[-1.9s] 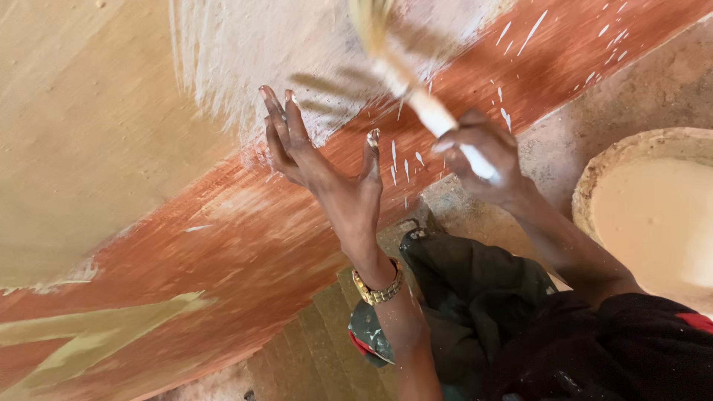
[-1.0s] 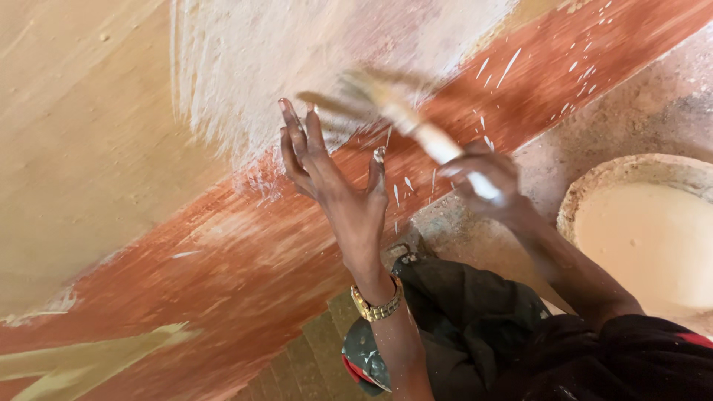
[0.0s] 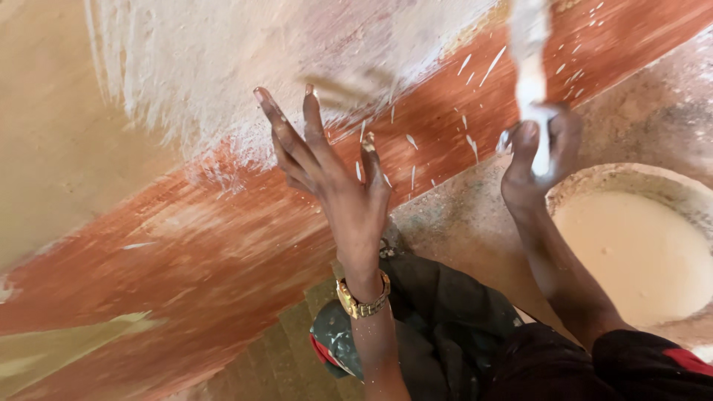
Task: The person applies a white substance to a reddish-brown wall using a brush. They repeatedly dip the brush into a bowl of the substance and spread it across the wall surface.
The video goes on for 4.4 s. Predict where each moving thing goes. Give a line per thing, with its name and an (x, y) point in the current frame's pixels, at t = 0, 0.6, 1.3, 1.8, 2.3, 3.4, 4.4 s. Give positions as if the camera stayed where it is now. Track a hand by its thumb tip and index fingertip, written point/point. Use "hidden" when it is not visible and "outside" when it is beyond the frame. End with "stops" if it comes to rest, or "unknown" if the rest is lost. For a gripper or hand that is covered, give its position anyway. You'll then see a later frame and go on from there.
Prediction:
white-handled paintbrush: (531, 76) (369, 166) (366, 155) (494, 78) (487, 79) (450, 104) (514, 86)
left hand: (363, 149)/(304, 100) (321, 167)/(234, 135) (354, 152)/(258, 127) (354, 157)/(254, 129) (343, 171)/(274, 128) (293, 125)/(294, 85) (323, 115)/(320, 70)
right hand: (528, 127)/(537, 111) (414, 201)/(413, 172) (403, 204)/(409, 170) (497, 132)/(510, 94) (492, 134)/(499, 103) (477, 148)/(465, 126) (499, 127)/(503, 105)

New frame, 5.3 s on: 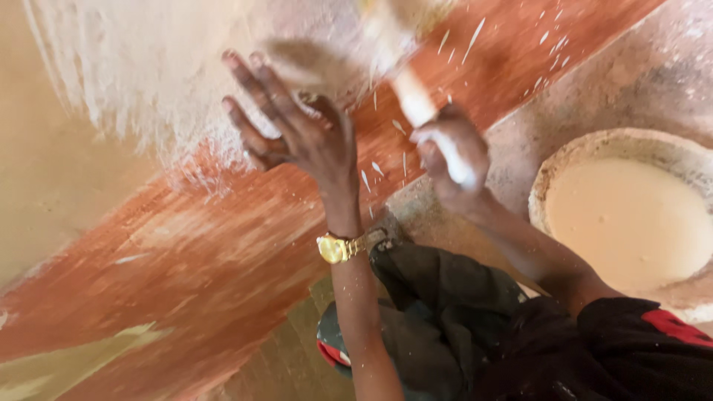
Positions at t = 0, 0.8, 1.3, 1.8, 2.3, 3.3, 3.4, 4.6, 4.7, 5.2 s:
white-handled paintbrush: (405, 82) (383, 110) (422, 80) (482, 62) (454, 63) (430, 78) (490, 66) (352, 125) (412, 82) (356, 121)
left hand: (293, 84)/(258, 65) (275, 109)/(257, 69) (286, 103)/(276, 63) (293, 106)/(280, 64) (296, 103)/(278, 62) (293, 140)/(236, 110) (301, 141)/(239, 106) (308, 144)/(225, 102) (313, 146)/(229, 103) (300, 154)/(212, 111)
right hand: (427, 143)/(423, 134) (426, 164)/(416, 154) (437, 128)/(430, 121) (478, 106)/(475, 89) (466, 112)/(460, 96) (454, 135)/(446, 120) (480, 126)/(479, 108) (398, 180)/(391, 166) (437, 144)/(428, 130) (398, 177)/(393, 165)

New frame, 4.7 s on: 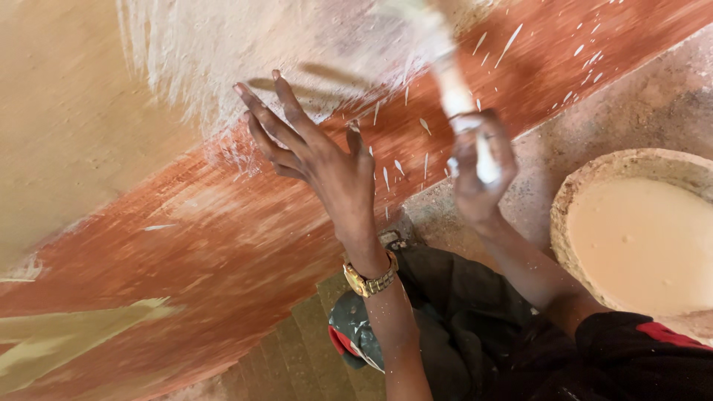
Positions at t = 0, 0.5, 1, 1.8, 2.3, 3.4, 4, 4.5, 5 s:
white-handled paintbrush: (449, 76) (390, 110) (377, 124) (378, 122) (424, 74) (438, 72) (375, 124) (441, 73) (511, 70)
left hand: (344, 133)/(275, 79) (332, 139)/(258, 85) (337, 129)/(258, 87) (344, 121)/(259, 94) (337, 119)/(262, 92) (336, 130)/(253, 108) (341, 121)/(250, 101) (344, 124)/(269, 87) (339, 131)/(271, 93)
right hand: (469, 138)/(460, 125) (427, 168)/(422, 156) (422, 179)/(414, 159) (430, 171)/(422, 152) (430, 131)/(430, 116) (479, 114)/(465, 101) (421, 176)/(413, 166) (443, 133)/(444, 119) (498, 125)/(501, 104)

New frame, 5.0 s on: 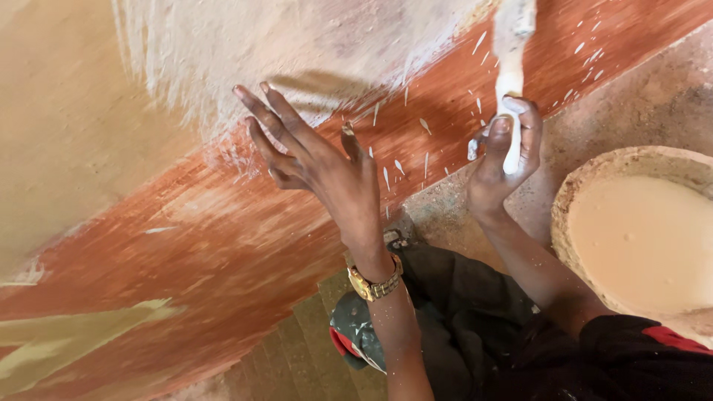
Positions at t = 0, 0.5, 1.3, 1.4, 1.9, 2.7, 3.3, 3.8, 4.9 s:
white-handled paintbrush: (510, 69) (388, 119) (387, 117) (474, 78) (335, 158) (380, 108) (334, 155) (388, 99) (469, 68)
left hand: (338, 132)/(270, 95) (301, 135)/(225, 115) (259, 179)/(182, 146) (266, 172)/(191, 138) (278, 159)/(186, 135) (282, 159)/(189, 132) (280, 156)/(197, 124) (289, 154)/(207, 117) (303, 153)/(218, 110)
right hand: (498, 124)/(501, 103) (428, 174)/(425, 159) (415, 169)/(406, 159) (465, 133)/(466, 108) (381, 199)/(367, 186) (408, 157)/(404, 138) (383, 192)/(376, 177) (401, 155)/(400, 145) (474, 120)/(471, 108)

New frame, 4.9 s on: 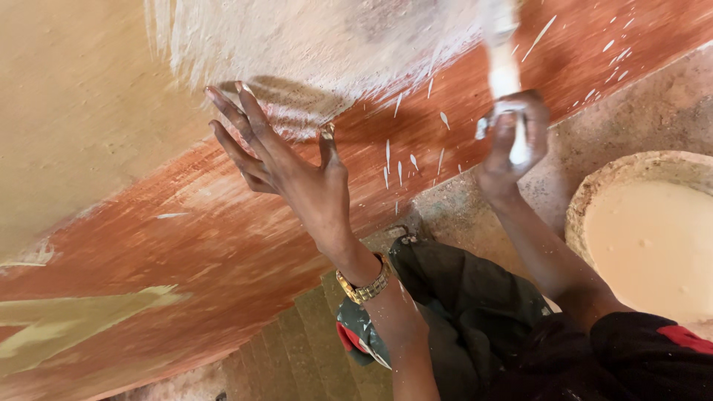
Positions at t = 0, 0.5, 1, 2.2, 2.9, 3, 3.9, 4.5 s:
white-handled paintbrush: (502, 62) (408, 101) (372, 127) (474, 57) (502, 69) (416, 99) (679, 73) outside
left hand: (323, 144)/(241, 95) (325, 135)/(241, 92) (325, 132)/(245, 93) (349, 128)/(257, 89) (355, 132)/(262, 86) (349, 134)/(265, 86) (579, 148)/(618, 76) (604, 218)/(637, 175)
right hand: (504, 117)/(500, 105) (441, 154)/(435, 148) (405, 169)/(401, 165) (472, 111)/(472, 96) (500, 128)/(501, 111) (443, 153)/(441, 140) (696, 90)/(685, 96) outside

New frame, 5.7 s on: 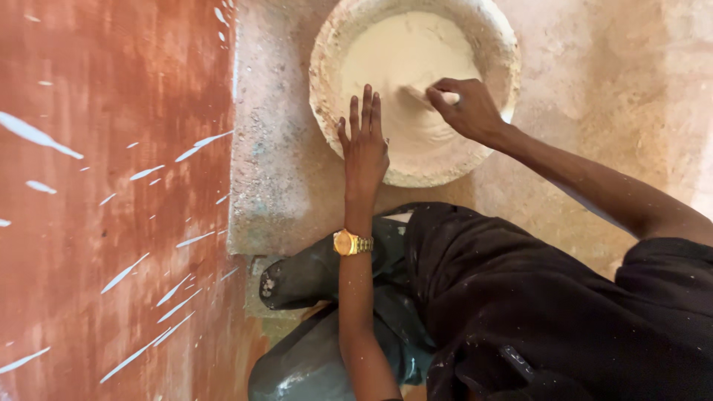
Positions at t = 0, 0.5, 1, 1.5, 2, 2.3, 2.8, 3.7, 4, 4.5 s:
white-handled paintbrush: (424, 97) (427, 112) (443, 73) (438, 73) (437, 73) (441, 77) (421, 87) (445, 69) (423, 131) (431, 60)
left hand: (383, 142)/(375, 95) (388, 148)/(381, 106) (395, 152)/(389, 108) (393, 150)/(390, 107) (390, 150)/(389, 107) (390, 150)/(388, 107) (391, 149)/(386, 106) (385, 149)/(380, 107) (371, 151)/(377, 105) (370, 148)/(374, 102)
right hand: (429, 91)/(429, 90) (428, 126)/(431, 124) (446, 88)/(449, 84) (440, 92)/(445, 87) (438, 92)/(444, 88) (441, 94)/(447, 91) (426, 96)/(429, 95) (452, 80)/(459, 83) (428, 133)/(429, 131) (441, 67)/(440, 65)

